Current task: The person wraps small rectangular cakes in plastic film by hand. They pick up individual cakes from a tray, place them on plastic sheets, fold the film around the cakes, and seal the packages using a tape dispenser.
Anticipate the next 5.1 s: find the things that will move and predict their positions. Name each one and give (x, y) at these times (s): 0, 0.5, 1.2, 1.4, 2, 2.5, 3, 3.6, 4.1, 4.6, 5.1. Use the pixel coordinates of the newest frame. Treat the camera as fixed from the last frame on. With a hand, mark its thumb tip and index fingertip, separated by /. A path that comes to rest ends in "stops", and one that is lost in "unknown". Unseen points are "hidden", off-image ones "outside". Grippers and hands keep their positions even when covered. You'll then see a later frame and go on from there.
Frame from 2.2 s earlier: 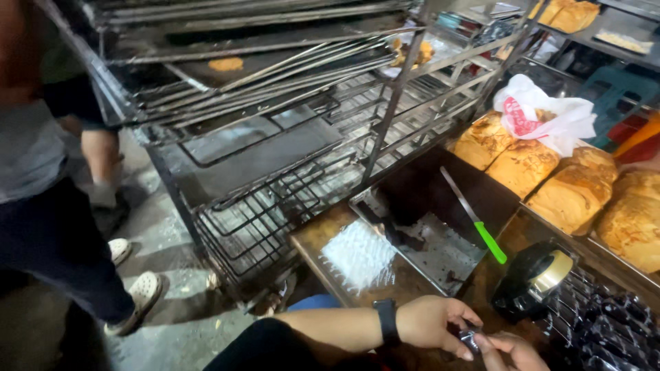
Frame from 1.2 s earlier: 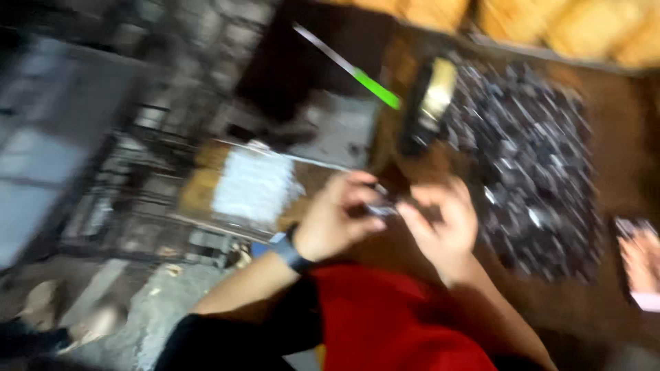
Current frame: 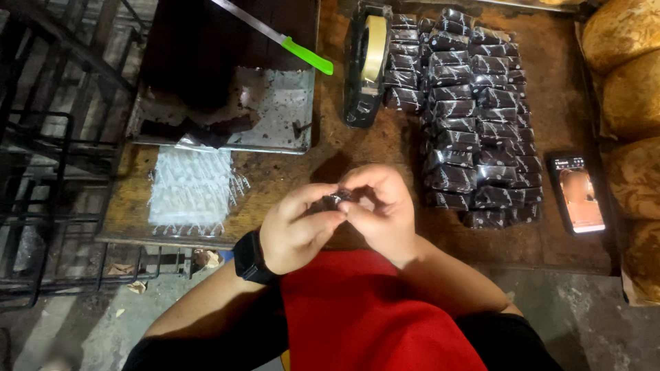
small chocolate cake in printed film: (336, 200) (331, 196) (334, 205) (335, 202) (328, 201) (311, 177) (317, 189) (319, 195) (331, 204) (334, 190) (449, 108)
left hand: (339, 221)/(339, 215) (333, 216)/(329, 204) (339, 226)/(340, 219) (336, 222)/(334, 209) (331, 211)/(325, 201) (319, 189)/(304, 166) (325, 200)/(318, 178) (329, 206)/(324, 184) (333, 215)/(318, 190) (336, 205)/(320, 182) (336, 231)/(328, 177)
right hand: (342, 206)/(349, 183) (336, 222)/(341, 200) (343, 207)/(341, 204) (351, 206)/(339, 205) (389, 78)/(385, 80) (363, 115)/(360, 120) (330, 176)/(330, 174) (330, 188)/(338, 179) (341, 184)/(340, 162) (336, 191)/(344, 159) (448, 112)/(456, 96)

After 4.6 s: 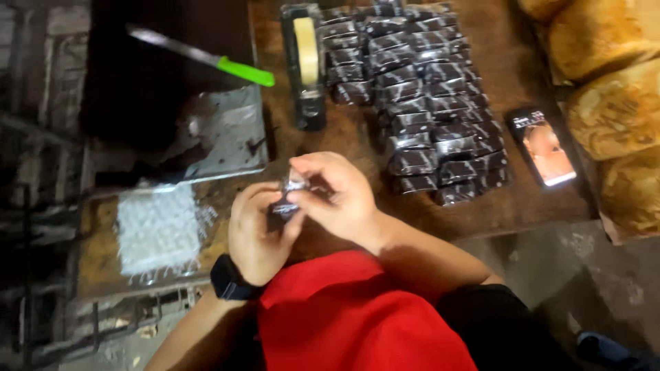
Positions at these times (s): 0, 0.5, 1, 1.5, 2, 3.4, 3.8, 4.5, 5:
small chocolate cake in printed film: (290, 198) (394, 91) hidden hidden hidden hidden hidden hidden hidden
left hand: (298, 211)/(274, 193) (312, 235)/(292, 183) (312, 229)/(284, 180) (363, 224)/(362, 202) (309, 295)/(309, 265) (198, 229)/(194, 231) (180, 228)/(178, 232) (162, 229)/(165, 233) (154, 225)/(158, 219)
right hand: (291, 198)/(290, 166) (394, 94)/(398, 78) (386, 54)/(383, 45) (499, 182)/(492, 172) (467, 232)/(462, 225) (349, 225)/(346, 220) (349, 230)/(344, 227) (347, 224)/(341, 223) (345, 222)/(340, 221)

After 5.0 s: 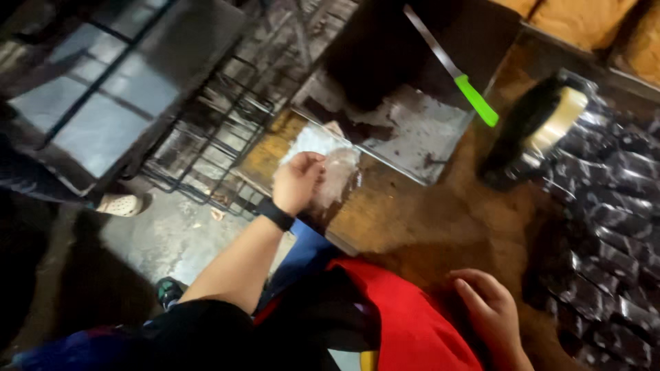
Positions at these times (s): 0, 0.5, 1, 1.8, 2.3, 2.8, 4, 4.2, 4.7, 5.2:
small chocolate cake piece: hidden hidden hidden hidden hidden hidden (463, 257) (463, 257) (482, 257) (491, 258)
clear printed plastic sheet: (334, 177) (330, 173) (403, 189) (434, 237) (457, 250) (455, 251) (456, 263) (458, 264) (480, 252) (486, 250)
left hand: (319, 163)/(323, 160) (311, 164)/(299, 147) (400, 217)/(410, 207) (374, 166)/(376, 144) (343, 105)/(340, 94) (349, 115)/(351, 83) (420, 292)/(427, 283) (422, 286)/(424, 282) (470, 241)/(470, 238) (473, 261)/(484, 252)
right hand: (459, 282)/(454, 276) (458, 284)/(453, 277) (478, 288)/(471, 284) (443, 304)/(449, 267) (462, 301)/(475, 274) (464, 304)/(478, 276) (463, 275)/(489, 244) (466, 274)/(488, 238) (480, 267)/(492, 249) (487, 251)/(493, 244)

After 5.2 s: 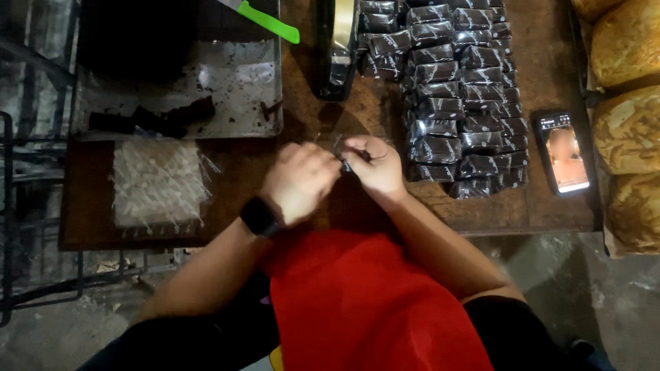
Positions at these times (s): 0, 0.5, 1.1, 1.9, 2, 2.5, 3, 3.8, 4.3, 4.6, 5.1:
small chocolate cake piece: (349, 159) (344, 169) (341, 176) (337, 186) (336, 186) hidden hidden (334, 178) (334, 144) (341, 163) (343, 184)
clear printed plastic sheet: (341, 155) (341, 165) hidden hidden hidden hidden hidden (334, 178) (335, 141) (341, 161) (343, 184)
left hand: (332, 172)/(336, 158) (324, 187)/(339, 170) (324, 193)/(339, 173) (332, 201)/(338, 177) (331, 201)/(335, 179) (331, 187)/(332, 181) (329, 181)/(327, 179) (318, 200)/(318, 189) (344, 160)/(335, 122) (348, 191)/(334, 149) (345, 208)/(347, 197)
right hand: (347, 154)/(348, 145) (358, 151)/(353, 133) (343, 163)/(344, 151) (350, 175)/(347, 174) (349, 180)/(346, 176) (349, 183)/(347, 179) (346, 186)/(349, 183) (350, 193)/(351, 184) (343, 181)/(355, 173) (360, 180)/(367, 164) (350, 205)/(355, 186)

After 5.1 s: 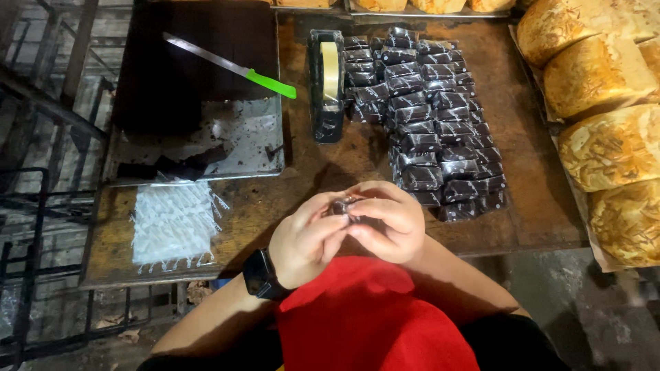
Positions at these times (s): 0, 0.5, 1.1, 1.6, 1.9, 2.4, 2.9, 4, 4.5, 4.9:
small chocolate cake piece: (342, 208) (341, 211) (322, 198) (296, 192) (291, 184) (306, 194) (316, 206) (319, 196) (319, 201) (319, 214)
clear printed plastic sheet: (342, 208) (341, 211) (322, 198) (296, 192) (291, 184) (306, 194) (316, 206) (319, 196) (319, 199) (319, 214)
left hand: (346, 230)/(346, 217) (343, 228)/(345, 214) (325, 210)/(320, 197) (303, 203)/(291, 187) (300, 196)/(287, 172) (314, 205)/(306, 180) (321, 218)/(312, 191) (314, 213)/(289, 169) (321, 222)/(302, 191) (320, 230)/(322, 217)
right hand: (350, 226)/(352, 207) (353, 212)/(349, 208) (352, 96)/(351, 96) (343, 120)/(341, 122) (330, 151)/(325, 151) (317, 184)/(315, 181) (327, 192)/(335, 177) (326, 210)/(335, 189) (325, 215)/(332, 184) (329, 230)/(330, 211)

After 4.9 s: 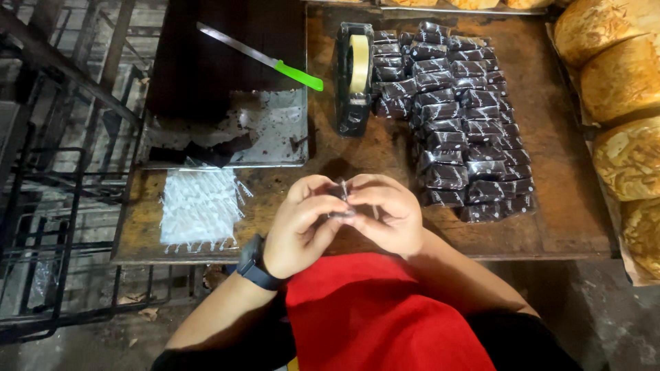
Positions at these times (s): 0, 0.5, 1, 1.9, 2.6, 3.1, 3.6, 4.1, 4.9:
small chocolate cake piece: (340, 203) (343, 200) (335, 203) (321, 182) (326, 196) (325, 197) (327, 201) (339, 197) (384, 192)
clear printed plastic sheet: (340, 203) (343, 200) (335, 203) (321, 182) (326, 196) (325, 197) (327, 201) (339, 197) (384, 192)
left hand: (340, 219)/(344, 206) (340, 223)/(350, 210) (337, 211)/(333, 191) (325, 191)/(315, 169) (331, 202)/(324, 178) (334, 211)/(320, 188) (327, 219)/(312, 196) (330, 217)/(320, 200) (351, 217)/(350, 178)
right hand: (349, 220)/(352, 200) (352, 207)/(354, 194) (361, 199)/(349, 196) (347, 128)/(347, 131) (332, 180)/(332, 175) (334, 193)/(342, 171) (346, 200)/(342, 181) (331, 215)/(336, 169) (394, 198)/(389, 176)

